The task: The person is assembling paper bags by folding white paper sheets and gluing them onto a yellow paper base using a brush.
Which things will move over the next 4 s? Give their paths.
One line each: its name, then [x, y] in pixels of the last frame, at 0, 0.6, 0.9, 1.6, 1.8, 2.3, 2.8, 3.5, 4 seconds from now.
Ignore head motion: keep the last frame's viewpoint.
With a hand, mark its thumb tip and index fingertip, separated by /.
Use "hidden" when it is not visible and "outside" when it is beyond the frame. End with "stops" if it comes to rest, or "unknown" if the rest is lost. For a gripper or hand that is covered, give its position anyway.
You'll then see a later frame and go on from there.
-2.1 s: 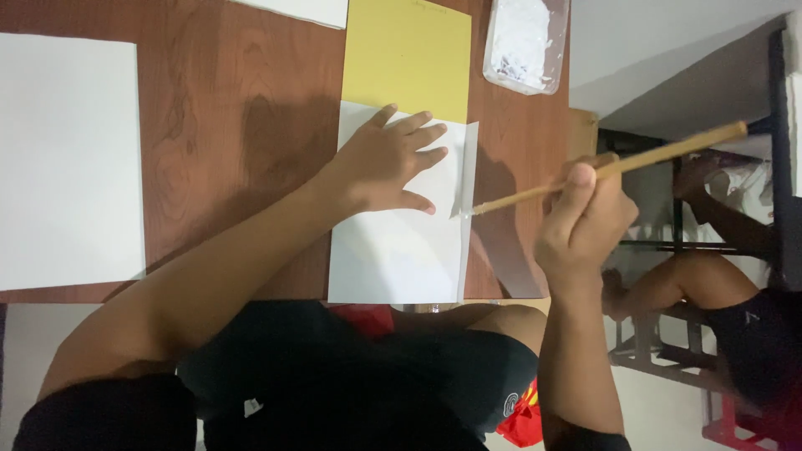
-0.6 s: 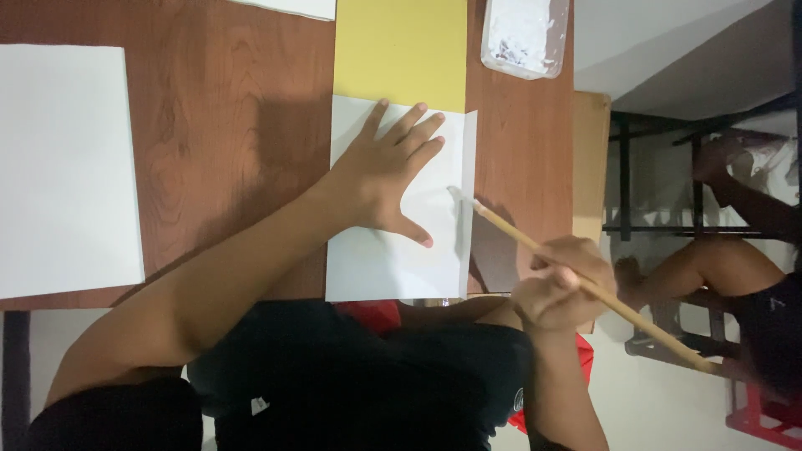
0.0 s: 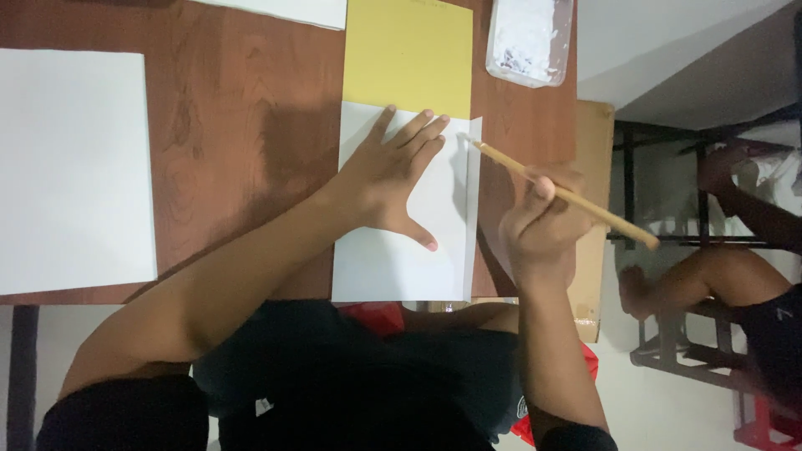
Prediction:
wooden glue brush: [559, 192] [560, 225] [597, 264] [600, 253] [561, 312] [597, 322] [586, 328] [604, 223] [563, 335]
right hand: [543, 175]/[534, 191] [540, 206]/[533, 215] [585, 249]/[552, 251] [582, 241]/[552, 237] [539, 297]/[535, 283] [571, 307]/[540, 295] [566, 318]/[551, 303] [599, 223]/[557, 235] [549, 323]/[532, 309]

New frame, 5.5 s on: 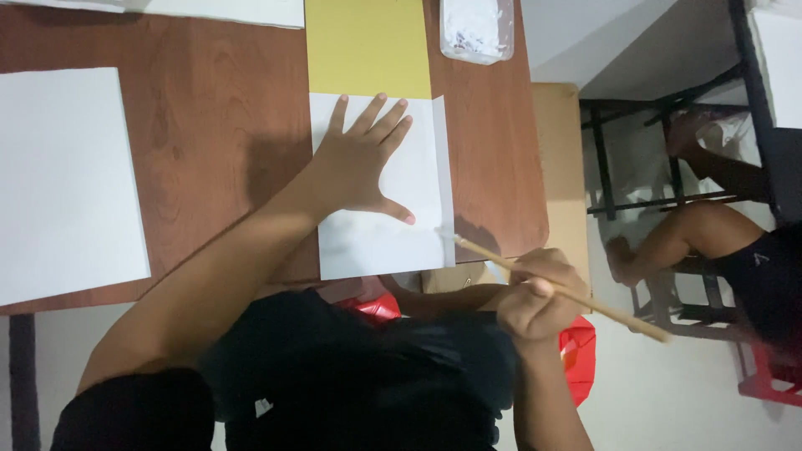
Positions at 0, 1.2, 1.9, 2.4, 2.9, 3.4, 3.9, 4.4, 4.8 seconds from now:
wooden glue brush: [555, 287] [566, 263] [599, 306] [562, 43] [533, 22] [511, 46] stops
left hand: [415, 222]/[409, 123] [418, 220]/[407, 114] [413, 223]/[407, 116] [408, 177]/[406, 123] stops
right hand: [547, 283]/[516, 272] [537, 236]/[518, 232] [585, 294]/[557, 291] [574, 40]/[553, 36] [531, 20]/[533, 11] [504, 126]/[501, 106] [457, 152]/[438, 117] [454, 154]/[427, 125] [452, 147]/[431, 138]

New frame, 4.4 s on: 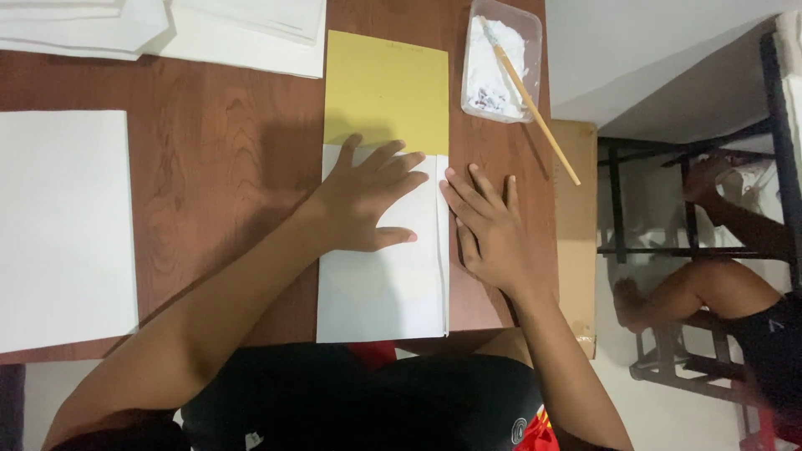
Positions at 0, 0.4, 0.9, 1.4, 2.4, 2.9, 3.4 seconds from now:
left hand: [409, 236]/[420, 183] [411, 234]/[419, 182] [416, 210]/[431, 170] [415, 188]/[431, 169] stops
right hand: [464, 218]/[438, 186] [463, 210]/[441, 198] [466, 210]/[441, 199] [456, 258]/[440, 231] [437, 327]/[433, 286] [436, 372]/[435, 321] [456, 353]/[454, 304]

